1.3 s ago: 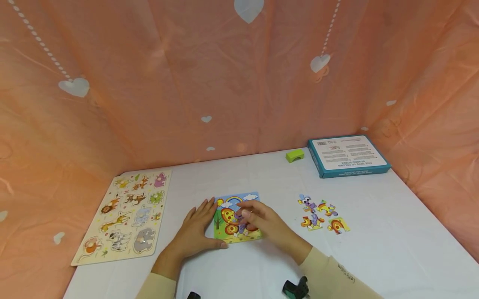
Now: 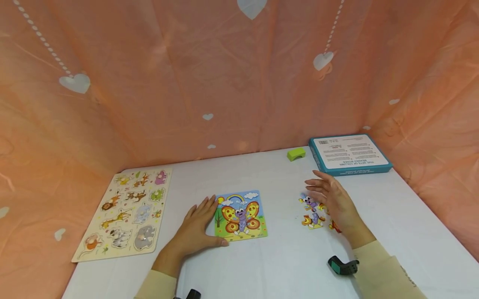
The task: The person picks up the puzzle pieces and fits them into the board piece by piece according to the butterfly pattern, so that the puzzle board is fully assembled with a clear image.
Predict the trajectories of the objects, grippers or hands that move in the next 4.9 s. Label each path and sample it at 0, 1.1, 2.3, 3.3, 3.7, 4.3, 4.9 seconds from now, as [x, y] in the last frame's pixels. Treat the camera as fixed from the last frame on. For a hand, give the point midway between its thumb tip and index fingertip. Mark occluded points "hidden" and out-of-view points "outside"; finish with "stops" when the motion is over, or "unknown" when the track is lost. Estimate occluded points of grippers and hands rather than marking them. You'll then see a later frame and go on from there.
purple butterfly head puzzle piece: [308, 202] [310, 201] [289, 208] [245, 216] [241, 214] stops
right hand: [318, 175] [305, 201] [288, 201] [246, 210] [239, 208] [239, 213] [235, 223]

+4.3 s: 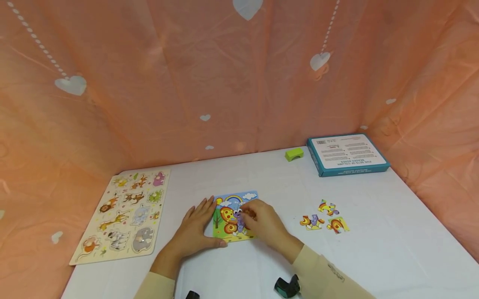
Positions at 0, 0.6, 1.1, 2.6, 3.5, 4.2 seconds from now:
yellow upper wing puzzle piece: [328, 208] [328, 208] [328, 208] [328, 208] [326, 205] [308, 203]
right hand: [237, 214] [233, 223] [251, 212] [321, 195] [320, 201] [308, 200]

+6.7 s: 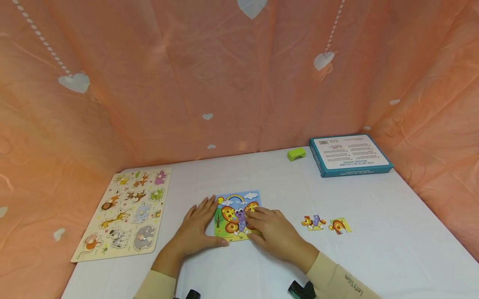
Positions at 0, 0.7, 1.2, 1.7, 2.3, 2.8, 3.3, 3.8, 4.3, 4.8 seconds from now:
purple body and orange wing puzzle piece: [314, 222] [314, 222] [314, 222] [314, 222] [314, 222] [314, 222] [313, 222] [313, 218] [301, 217] [281, 227]
right hand: [243, 228] [244, 227] [250, 218] [275, 206] [327, 189] [340, 192] [312, 222] [315, 216] [306, 215] [288, 225]

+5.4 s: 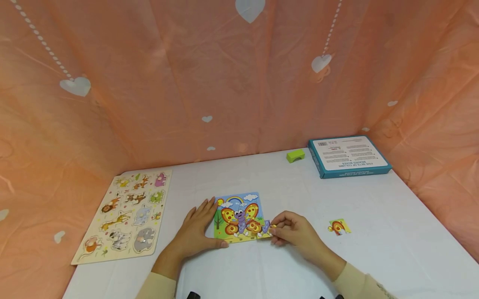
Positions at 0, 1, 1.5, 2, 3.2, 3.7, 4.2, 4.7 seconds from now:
purple body and orange wing puzzle piece: [260, 229] [238, 229] stops
right hand: [268, 229] [243, 228] [245, 227] [246, 225] [332, 192] [353, 187] [329, 220] [330, 231]

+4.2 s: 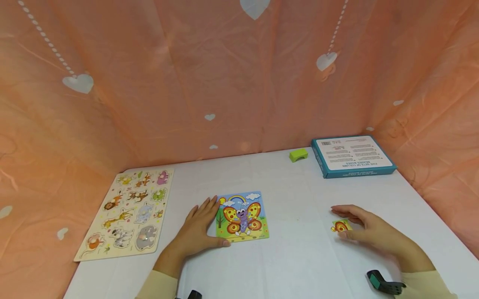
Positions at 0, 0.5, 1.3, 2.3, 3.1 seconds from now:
orange lower wing corner puzzle piece: [341, 227] [342, 228] [331, 223] [273, 228] [257, 226]
right hand: [332, 220] [333, 232] [325, 216] [274, 225] [259, 222]

